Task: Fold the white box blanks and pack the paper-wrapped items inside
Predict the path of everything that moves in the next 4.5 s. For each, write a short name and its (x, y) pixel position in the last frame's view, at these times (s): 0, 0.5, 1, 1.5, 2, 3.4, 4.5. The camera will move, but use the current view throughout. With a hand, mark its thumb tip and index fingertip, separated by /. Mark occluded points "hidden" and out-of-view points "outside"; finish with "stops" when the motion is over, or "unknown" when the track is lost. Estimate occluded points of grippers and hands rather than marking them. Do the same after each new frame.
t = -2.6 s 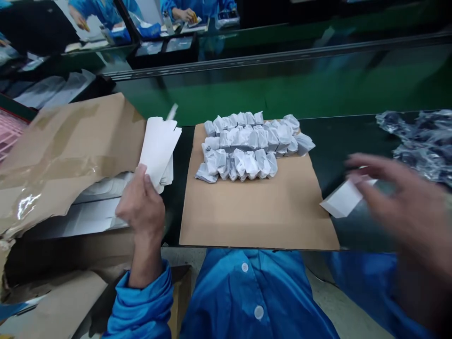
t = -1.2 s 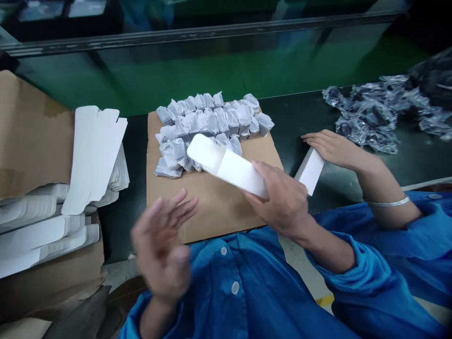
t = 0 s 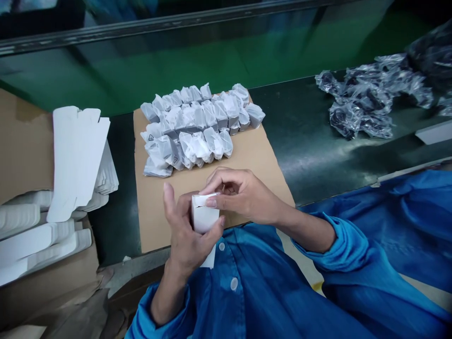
white box blank: (206, 224) (208, 227) (182, 201) (187, 202) (184, 200) (176, 225) (167, 229)
paper-wrapped item: hidden hidden hidden (246, 166) (243, 164) (263, 174) (218, 215)
paper-wrapped item: hidden hidden hidden (239, 177) (245, 181) (230, 168) (230, 168)
left hand: (220, 215)/(175, 183) (219, 219)/(193, 182) (151, 188)/(139, 177) (216, 225)/(219, 195) (241, 188)/(244, 176) (203, 225)/(209, 198) (197, 230)/(215, 227)
right hand: (202, 205)/(203, 198) (209, 213)/(199, 207) (217, 153)/(219, 140) (259, 170)/(254, 164) (260, 156)/(256, 158) (266, 178)/(260, 170) (232, 222)/(219, 217)

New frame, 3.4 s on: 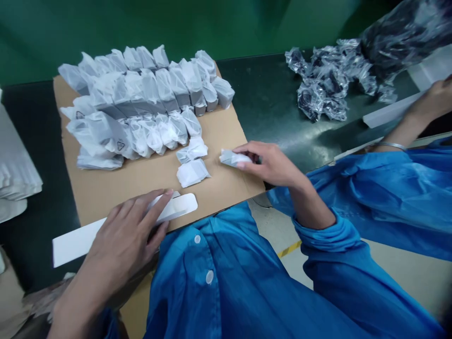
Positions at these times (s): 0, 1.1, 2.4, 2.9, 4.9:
white box blank: (124, 227) (117, 233) (264, 133) (264, 133) hidden
white box blank: hidden hidden outside (73, 144) (114, 233)
paper-wrapped item: (234, 158) (184, 207) hidden hidden hidden
left hand: (167, 220)/(172, 189) (161, 226)/(182, 220) outside (140, 245)/(83, 233) (153, 212)/(79, 190)
right hand: (236, 162)/(231, 153) (200, 212)/(185, 209) unknown

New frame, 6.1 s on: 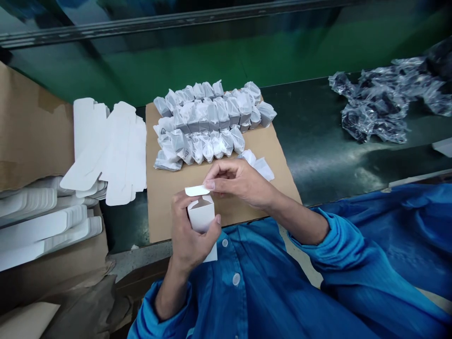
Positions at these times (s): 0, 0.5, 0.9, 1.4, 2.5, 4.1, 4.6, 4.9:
white box blank: (203, 220) (203, 218) (205, 216) (209, 215) (207, 218) (193, 211) (185, 209) (185, 204)
paper-wrapped item: (248, 157) (248, 157) (248, 157) (248, 157) (248, 157) (246, 160) (239, 190) (245, 182)
left hand: (215, 212)/(199, 194) (215, 210)/(197, 195) (221, 211)/(188, 182) (223, 212)/(192, 179) (224, 211)/(198, 192) (205, 208)/(202, 188) (204, 225)/(207, 199) (206, 210)/(207, 185)
right hand: (202, 188)/(206, 186) (202, 192)/(196, 187) (206, 200)/(203, 195) (208, 200)/(206, 197) (203, 195)/(205, 193) (250, 162)/(239, 154) (256, 184)/(251, 170) (244, 192)/(242, 175)

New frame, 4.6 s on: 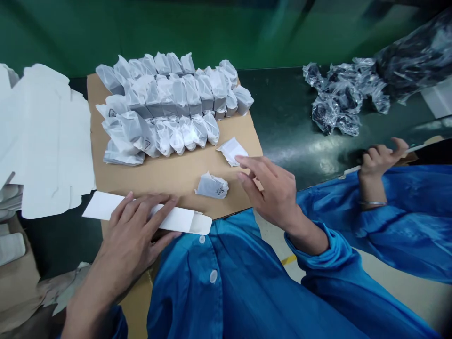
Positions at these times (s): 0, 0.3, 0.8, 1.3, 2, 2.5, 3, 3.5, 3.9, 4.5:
white box blank: (147, 213) (148, 206) (140, 210) (133, 221) (137, 229) (210, 182) (287, 143) (287, 143) hidden hidden
white box blank: hidden hidden hidden hidden hidden outside outside (147, 158) (198, 226) (204, 229)
paper-wrapped item: (212, 186) (220, 176) (200, 200) (196, 201) hidden hidden hidden hidden hidden hidden
left hand: (174, 227)/(176, 197) (177, 209)/(176, 182) (175, 214)/(193, 218) (183, 214)/(199, 212) (178, 219)/(190, 218) (156, 207)/(145, 193) outside (148, 225)/(141, 208) (143, 222)/(147, 210) (175, 225)/(185, 216)
right hand: (231, 179)/(226, 162) (220, 187)/(217, 168) (209, 206)/(197, 192) (204, 202)/(190, 190) (201, 220)/(186, 201) (219, 183)/(219, 190) unknown

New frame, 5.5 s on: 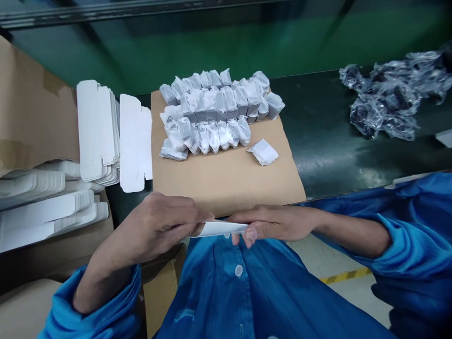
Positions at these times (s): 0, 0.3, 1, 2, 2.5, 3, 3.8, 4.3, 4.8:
white box blank: (222, 229) (214, 201) (228, 165) (223, 209) (222, 204) (216, 187) (204, 194) (195, 199) (203, 195)
paper-wrapped item: (263, 153) (263, 153) (263, 153) (263, 153) (263, 153) (261, 152) (262, 162) (230, 193) hidden
left hand: (199, 218)/(212, 228) (196, 200)/(191, 195) unknown
right hand: (244, 236)/(229, 235) (230, 211)/(220, 175) (244, 179)/(240, 153) (208, 178)/(210, 174) (214, 178)/(211, 177) (243, 160)/(243, 137) (269, 176)/(262, 158) (241, 198)/(227, 192) (239, 178)/(240, 160)

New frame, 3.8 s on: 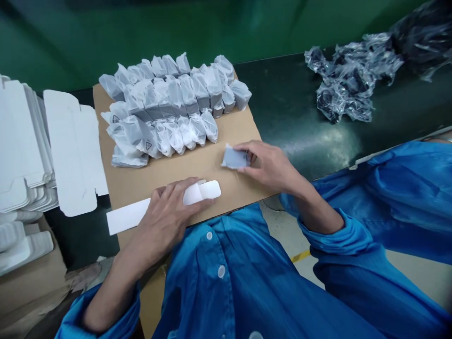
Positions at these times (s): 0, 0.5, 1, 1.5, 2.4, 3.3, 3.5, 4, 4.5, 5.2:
white box blank: (162, 207) (152, 215) (165, 206) (297, 132) (297, 132) hidden hidden hidden hidden hidden
white box blank: (74, 153) (74, 153) (74, 153) (31, 164) outside (160, 218) (178, 203) (200, 204) (154, 191) (183, 221)
paper-wrapped item: (235, 157) (204, 194) hidden hidden hidden hidden hidden hidden hidden hidden
left hand: (188, 207)/(209, 200) (187, 214)/(205, 211) (188, 205)/(194, 192) (39, 213)/outside outside (67, 252)/(84, 220) (128, 218)/(137, 206) (166, 211)/(167, 202) (180, 220)/(89, 184) (198, 212)/(180, 195)
right hand: (239, 173)/(231, 155) (210, 201)/(195, 198) (203, 183)/(203, 161) unknown

